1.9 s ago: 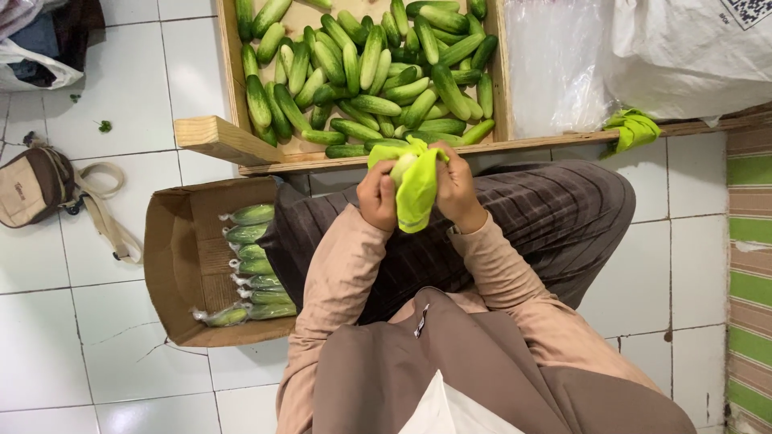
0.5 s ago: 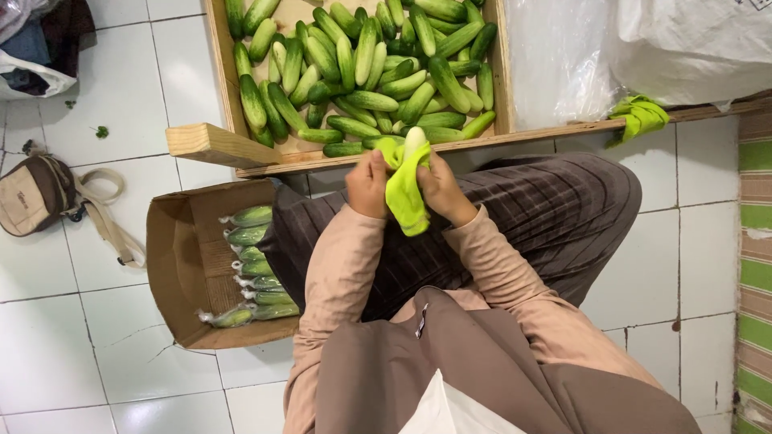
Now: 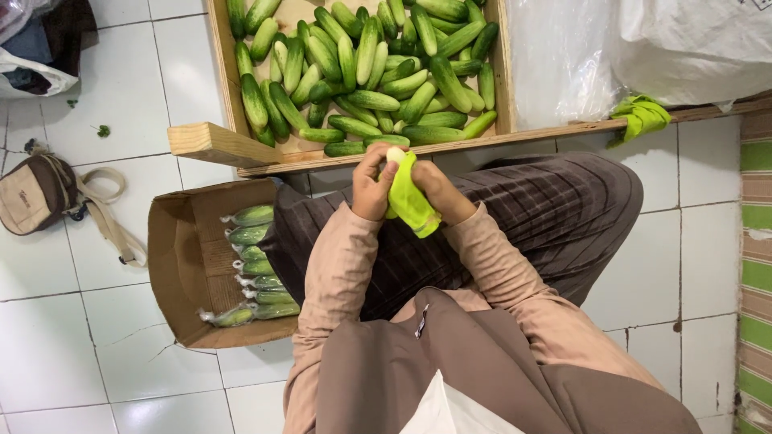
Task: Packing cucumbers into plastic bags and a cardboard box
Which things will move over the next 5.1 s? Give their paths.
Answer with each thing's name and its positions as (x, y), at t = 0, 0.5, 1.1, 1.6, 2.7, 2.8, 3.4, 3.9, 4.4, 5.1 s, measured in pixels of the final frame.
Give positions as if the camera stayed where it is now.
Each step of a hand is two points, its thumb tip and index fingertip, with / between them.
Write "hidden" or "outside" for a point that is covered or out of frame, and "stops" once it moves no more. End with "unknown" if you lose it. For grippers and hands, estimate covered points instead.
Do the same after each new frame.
pale green cucumber: (397, 160) (363, 159) (348, 160) (400, 154) (396, 155) (406, 159) (392, 161) (386, 159) (389, 165) (396, 170)
lime green cloth: (413, 197) (390, 204) (381, 198) (402, 199) (406, 200) (408, 196) (400, 200) (401, 197) (414, 150) (422, 178)
left hand: (395, 160)/(405, 150) (337, 141)/(351, 137) (313, 138)/(336, 130) (383, 146)/(410, 142) (393, 162)/(384, 136) (409, 171)/(400, 147) (391, 167)/(383, 147) (374, 157)/(376, 137) (406, 172)/(386, 140) (418, 179)/(419, 153)
right hand: (409, 168)/(399, 175) (377, 185)/(373, 184) (379, 189)/(370, 180) (406, 171)/(390, 157) (414, 171)/(395, 179) (412, 168)/(399, 170) (393, 183)/(386, 172) (405, 171)/(392, 187) (427, 154)/(409, 157) (436, 155)/(426, 167)

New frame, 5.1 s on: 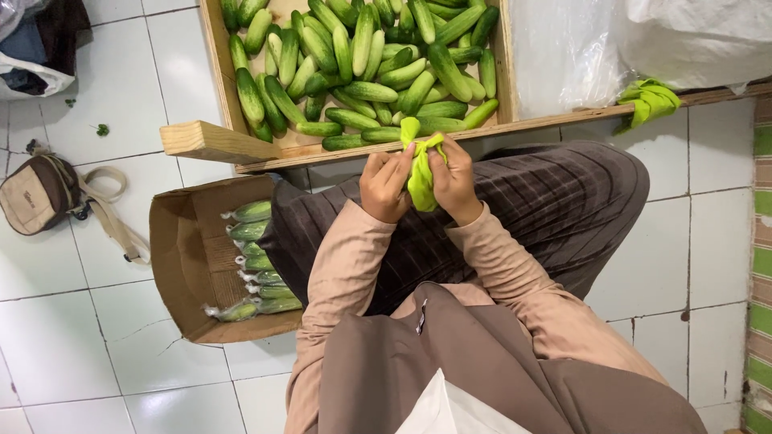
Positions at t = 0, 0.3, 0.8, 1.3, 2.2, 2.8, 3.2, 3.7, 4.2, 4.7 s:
pale green cucumber: (393, 161) (396, 163) (398, 156) (376, 149) (368, 145) (275, 179) (216, 211) (213, 182) (284, 181) (468, 150)
lime green cloth: (421, 169) (425, 164) (408, 183) (398, 184) (404, 181) (328, 151) (233, 162) (200, 139) stops
left hand: (416, 171)/(415, 144) (404, 174)/(397, 141) (389, 159)/(405, 145) (353, 144)/(373, 129) (342, 134)/(346, 126) (296, 165)/(280, 153) (224, 187)/(222, 187) (207, 157)/(204, 156) (294, 166)/(292, 168) (452, 103)/(458, 107)
right hand: (434, 145)/(424, 158) (433, 151)/(422, 146) (403, 165)/(390, 151) (383, 179)/(382, 172) (415, 152)/(407, 178) (315, 172)/(316, 146) (232, 171)/(213, 146) (189, 98)/(197, 82) (314, 176)/(295, 166) (455, 167)/(463, 144)

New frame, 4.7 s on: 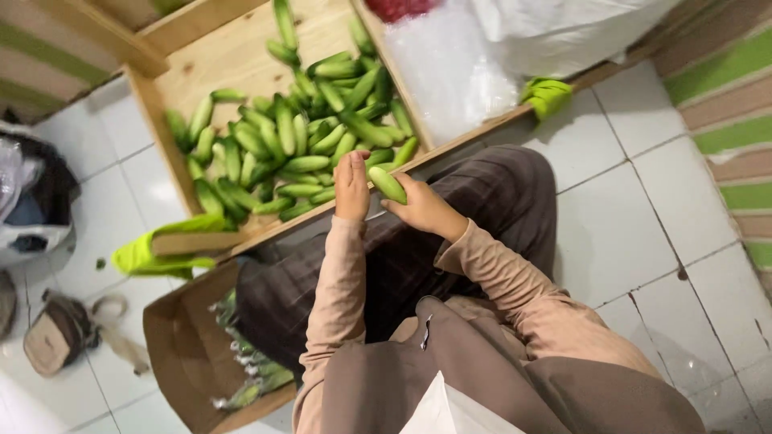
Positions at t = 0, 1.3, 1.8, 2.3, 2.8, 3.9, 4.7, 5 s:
pale green cucumber: (388, 186) (438, 154) (448, 151) (488, 141) (398, 178) (321, 204) (323, 200) (318, 209)
clear plastic bag: hidden hidden (428, 100) (430, 171) (350, 186) (323, 201) (324, 202) (317, 207)
left hand: (356, 154)/(368, 155) (421, 103)/(417, 99) (413, 89)/(417, 86) (417, 159)/(420, 154) (353, 182)/(359, 183) (332, 193)/(328, 189) (352, 200)/(339, 191) (350, 206)/(341, 198)
right hand: (380, 203)/(384, 183) (435, 166)/(438, 153) (440, 164)/(445, 147) (464, 141)/(473, 138) (376, 193)/(386, 175) (328, 211)/(316, 188) (307, 210)/(294, 177) (301, 195)/(295, 191)

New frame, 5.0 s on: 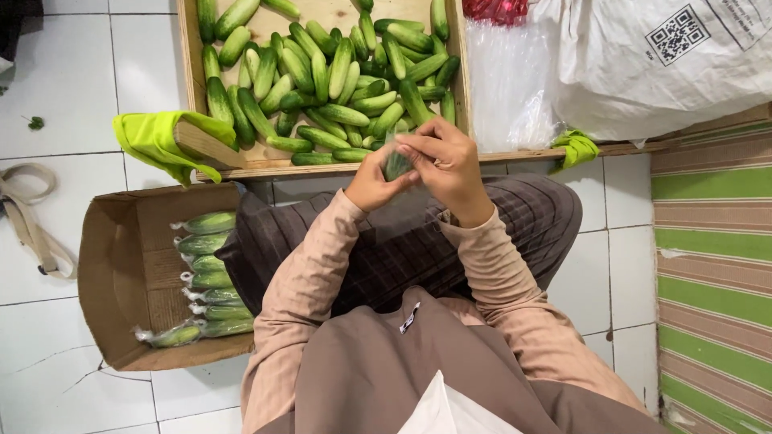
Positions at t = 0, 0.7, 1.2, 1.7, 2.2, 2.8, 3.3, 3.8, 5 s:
pale green cucumber: (398, 165) (358, 171) (352, 164) (364, 174) (369, 178) (360, 177) (364, 178) (358, 208) hidden
clear plastic bag: (398, 163) (338, 156) (334, 155) (347, 162) (355, 166) (349, 166) (352, 167) (385, 168) (411, 185)
left hand: (424, 175)/(417, 164) (294, 116)/(317, 128) (269, 118)/(285, 126) (288, 113)/(305, 126) (311, 110)/(327, 125) (303, 117)/(318, 127) (313, 111)/(327, 126) (397, 176)/(391, 183) (416, 182)/(402, 199)
right hand: (398, 145)/(394, 137) (387, 184)/(380, 157) (374, 190)/(379, 192) (367, 207)/(375, 165) (375, 206)/(375, 182) (368, 196)/(370, 175) (374, 193)/(365, 187) (380, 174)/(375, 127) (412, 187)/(417, 184)

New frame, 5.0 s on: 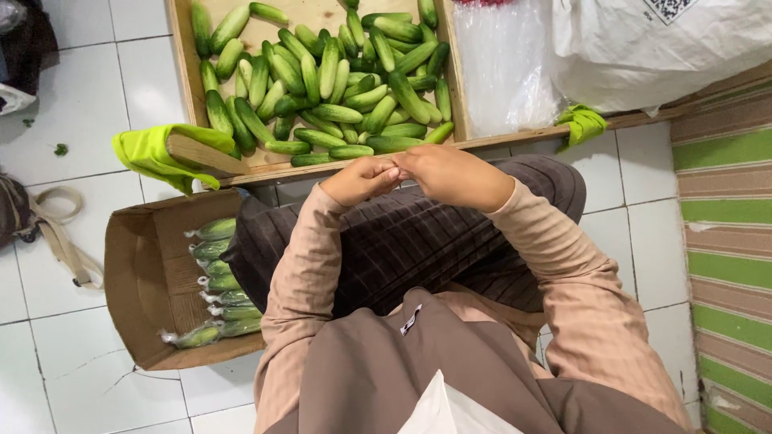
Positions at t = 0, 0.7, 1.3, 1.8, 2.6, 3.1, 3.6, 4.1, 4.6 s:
clear plastic bag: (399, 174) (419, 152) (464, 183) (427, 145) (413, 168) (426, 169) (431, 175) (430, 179) (430, 189)
left hand: (405, 170)/(392, 189) (409, 156)/(411, 149) (465, 134)/(457, 137) (420, 139)/(417, 137) (408, 165)/(407, 160) (427, 172)/(426, 167) (432, 179)/(428, 176) (433, 181)/(428, 177) (430, 189)/(430, 187)
right hand: (399, 175)/(405, 172) (435, 145)/(433, 138) (432, 139)/(429, 138) (407, 151)/(409, 160) (419, 170)/(419, 172) (427, 180)/(427, 176) (440, 173)/(444, 171) (441, 172)/(437, 175) (436, 184)/(435, 186)

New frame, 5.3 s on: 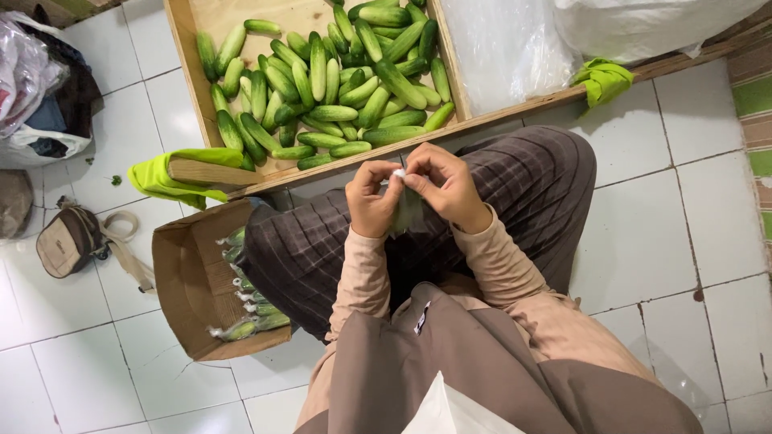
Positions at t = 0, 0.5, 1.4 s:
pale green cucumber: (408, 212) (408, 211) (399, 187)
clear plastic bag: (407, 203) (407, 202) (395, 182)
left hand: (398, 172)/(397, 162) (406, 180)/(403, 177) (369, 158)/(360, 156)
right hand: (406, 170)/(405, 173) (406, 174)/(403, 176) (406, 163)/(390, 159)

